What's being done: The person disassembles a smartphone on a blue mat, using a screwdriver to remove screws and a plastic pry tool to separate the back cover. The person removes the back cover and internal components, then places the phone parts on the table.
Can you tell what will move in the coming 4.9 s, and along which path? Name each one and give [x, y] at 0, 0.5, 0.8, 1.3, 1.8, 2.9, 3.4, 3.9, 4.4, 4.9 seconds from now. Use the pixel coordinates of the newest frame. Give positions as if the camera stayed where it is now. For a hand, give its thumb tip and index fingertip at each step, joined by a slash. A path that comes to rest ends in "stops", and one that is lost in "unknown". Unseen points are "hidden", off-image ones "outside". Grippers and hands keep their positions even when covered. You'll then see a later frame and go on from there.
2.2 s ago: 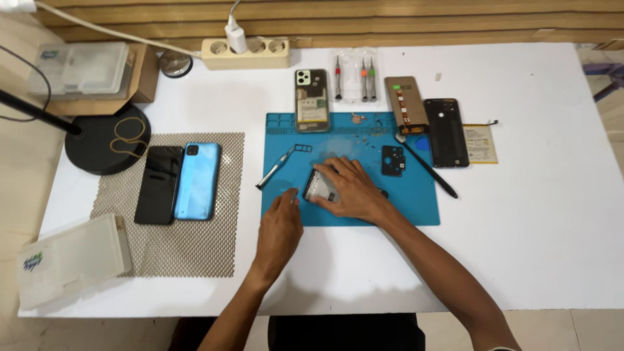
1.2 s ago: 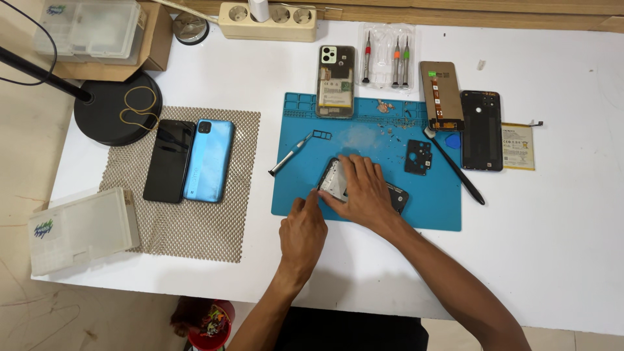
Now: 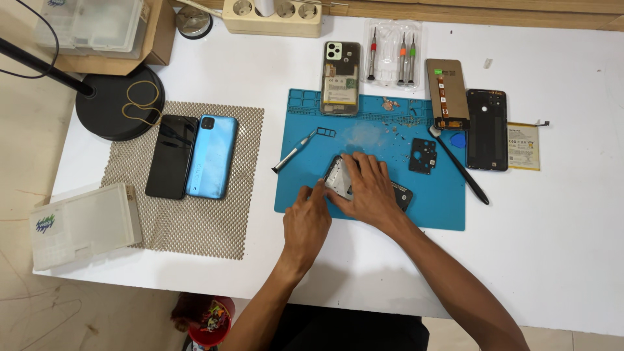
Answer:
left hand: [319, 196]/[320, 180] [323, 189]/[322, 173] [325, 185]/[325, 168] [326, 181]/[326, 166] [326, 183]/[324, 167] [329, 175]/[327, 164] [328, 171]/[327, 160] [327, 165]/[324, 165] [335, 161]/[328, 161] [332, 161]/[325, 163]

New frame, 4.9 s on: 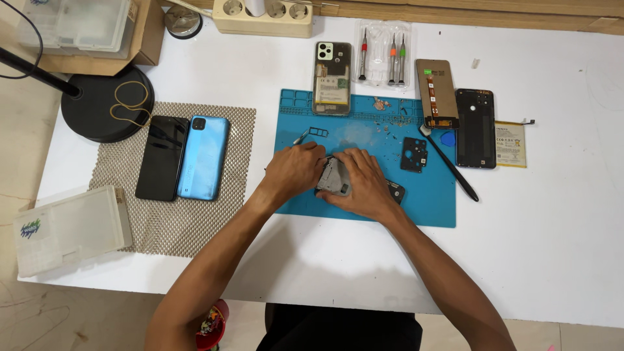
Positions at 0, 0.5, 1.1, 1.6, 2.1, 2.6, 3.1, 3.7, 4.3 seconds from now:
left hand: [325, 160]/[318, 162] [321, 164]/[313, 169] [318, 189]/[317, 165] [320, 184]/[320, 162] [317, 171]/[321, 163] [320, 180]/[320, 162] [322, 180]/[321, 163] [323, 171]/[322, 167] [323, 175]/[319, 170]

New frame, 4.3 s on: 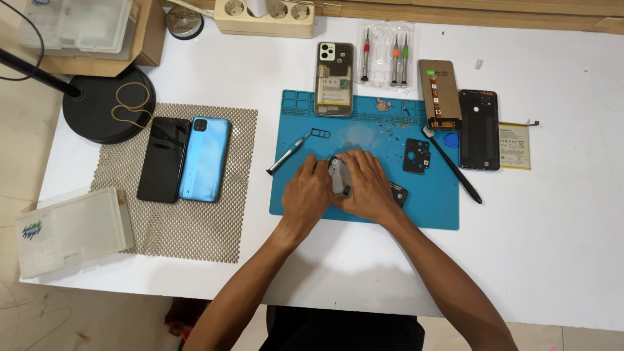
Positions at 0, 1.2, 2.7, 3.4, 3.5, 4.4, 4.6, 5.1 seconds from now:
left hand: [325, 176]/[321, 171] [326, 171]/[324, 169] [323, 162]/[322, 162] [320, 164]/[321, 165] [322, 161]/[322, 162] [321, 193]/[319, 186] [326, 182]/[323, 177] [314, 201]/[311, 204]

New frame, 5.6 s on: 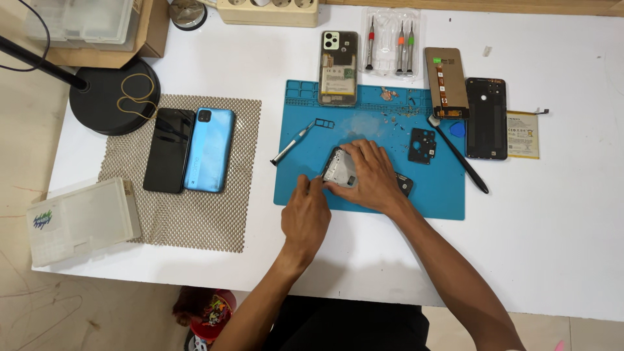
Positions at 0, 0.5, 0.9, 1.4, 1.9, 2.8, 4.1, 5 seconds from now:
left hand: [319, 194]/[318, 185] [321, 195]/[321, 173] [322, 196]/[321, 174] [318, 202]/[319, 180] [317, 205]/[317, 182] [329, 182]/[327, 159] [324, 190]/[324, 167] [329, 175]/[328, 154]

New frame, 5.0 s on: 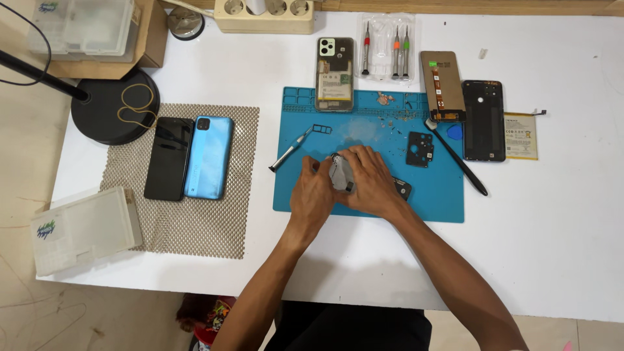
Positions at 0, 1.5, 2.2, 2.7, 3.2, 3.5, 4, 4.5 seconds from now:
black cleaning brush: [457, 158] [457, 158] [457, 158] [457, 158] [457, 158] [457, 158] [451, 153] [439, 151]
silver screwdriver with yellow collar: hidden [305, 159] [312, 160] [302, 121] [308, 114] [303, 112] stops
left hand: [328, 180]/[327, 159] [308, 164]/[308, 153] [317, 160]/[320, 151] [302, 124]/[313, 116] [307, 123]/[309, 111] [307, 156]/[302, 138] [354, 172]/[355, 155] [384, 174]/[387, 162]
right hand: [334, 198]/[342, 153] [327, 197]/[343, 151] [332, 146]/[332, 142] [378, 127]/[379, 138] [358, 190]/[369, 156] [364, 195]/[374, 163] [442, 153]/[447, 144] [436, 147]/[438, 152]

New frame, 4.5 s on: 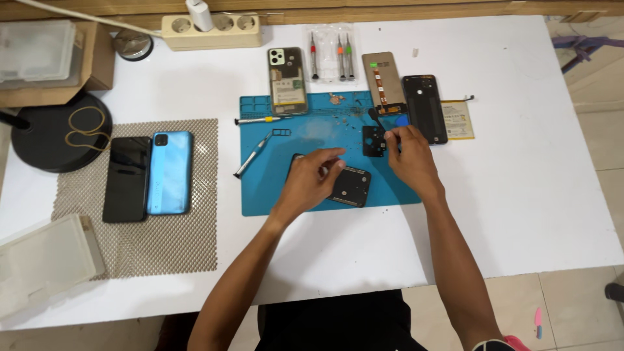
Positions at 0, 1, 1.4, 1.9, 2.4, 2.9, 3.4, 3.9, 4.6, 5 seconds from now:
black cleaning brush: [389, 139] [273, 191] [278, 193] [295, 184] [275, 169] [275, 169] [271, 167] [272, 166] [276, 174] [278, 181]
left hand: [342, 166]/[344, 154] [262, 218]/[270, 190] [264, 226]/[273, 194] [278, 203]/[292, 179] [264, 189]/[275, 162] [266, 191]/[276, 167] [264, 191]/[271, 164] [262, 192]/[269, 165] [266, 191]/[276, 168] [268, 202]/[277, 175]
right hand: [387, 135]/[390, 140] [311, 202]/[323, 158] [309, 203]/[323, 157] [310, 203]/[322, 157] [310, 204]/[322, 158] [311, 203]/[325, 145] [313, 204]/[331, 140] [312, 203]/[333, 138] [312, 204]/[330, 142] [312, 204]/[328, 145]

